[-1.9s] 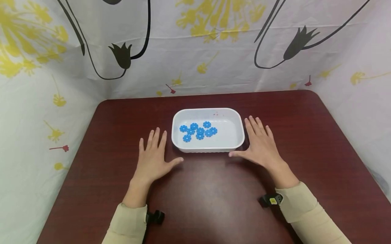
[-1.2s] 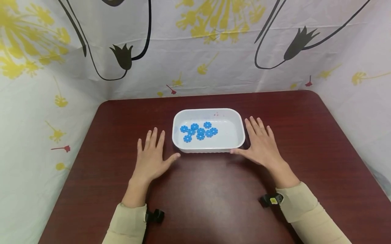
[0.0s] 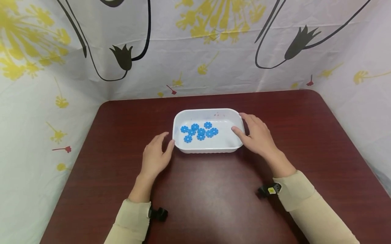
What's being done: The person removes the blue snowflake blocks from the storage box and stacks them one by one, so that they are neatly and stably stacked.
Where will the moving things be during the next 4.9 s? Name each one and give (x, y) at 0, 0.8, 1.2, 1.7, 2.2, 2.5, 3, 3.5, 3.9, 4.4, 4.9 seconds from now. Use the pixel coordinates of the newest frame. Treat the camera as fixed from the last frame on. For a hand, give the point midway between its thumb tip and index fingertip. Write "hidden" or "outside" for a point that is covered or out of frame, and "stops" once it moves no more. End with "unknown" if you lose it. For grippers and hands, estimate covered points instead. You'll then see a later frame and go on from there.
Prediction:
blue snowflake block: (210, 134) (210, 134) (210, 134) (210, 134) (207, 132) (207, 131) (208, 131) (209, 124) (218, 119) (229, 118) (239, 117)
right hand: (240, 121) (220, 123) (213, 125) (210, 129) (210, 131) (210, 132) (210, 132) (211, 126) (220, 121) (232, 120) (242, 118)

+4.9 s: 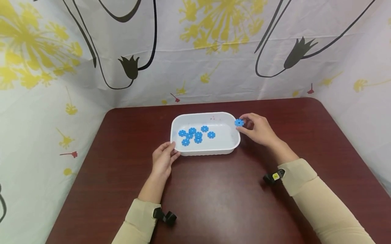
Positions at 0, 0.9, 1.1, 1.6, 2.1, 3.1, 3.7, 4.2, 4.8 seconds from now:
blue snowflake block: (239, 123) (245, 130) stops
right hand: (242, 124) (248, 131) (249, 134) (249, 124) (236, 117) (212, 123) (212, 132) (213, 136) (211, 136)

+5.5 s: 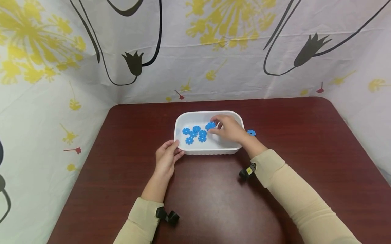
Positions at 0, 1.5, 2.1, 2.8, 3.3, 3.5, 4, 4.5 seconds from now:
blue snowflake block: (211, 125) (241, 117) (252, 123) (252, 132) stops
right hand: (213, 127) (243, 118) (255, 124) (255, 133) (255, 133) (255, 133) (253, 126) (244, 110)

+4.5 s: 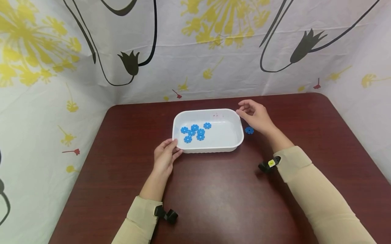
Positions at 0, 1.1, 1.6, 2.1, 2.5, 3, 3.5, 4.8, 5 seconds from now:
blue snowflake block: (201, 132) (201, 132) (201, 132) (204, 133) (206, 134) (207, 134) (208, 129) (226, 120) (228, 121)
right hand: (241, 108) (208, 120) (204, 130) (207, 135) (208, 135) (209, 136) (211, 132) (228, 123) (231, 123)

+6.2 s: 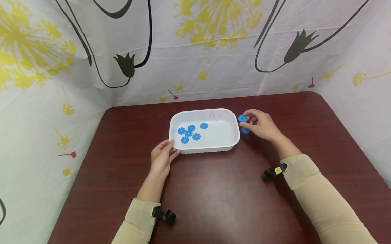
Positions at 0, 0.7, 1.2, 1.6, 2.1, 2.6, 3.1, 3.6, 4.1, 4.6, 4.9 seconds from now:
blue snowflake block: (243, 119) (247, 127) stops
right hand: (245, 120) (250, 128) (250, 130) (250, 130) (243, 114) (231, 112) (221, 114) (209, 119) (207, 125) (208, 131) (209, 131)

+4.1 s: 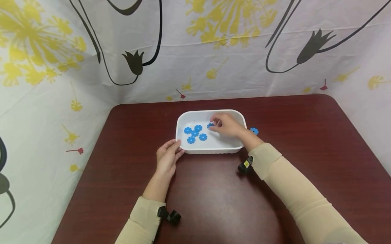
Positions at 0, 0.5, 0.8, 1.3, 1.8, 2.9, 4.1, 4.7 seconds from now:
blue snowflake block: (211, 126) (211, 129) (212, 131) (213, 133) (213, 130) (217, 123) (240, 117) (249, 119)
right hand: (214, 126) (215, 132) (216, 132) (217, 133) (215, 132) (220, 125) (243, 119) (252, 121)

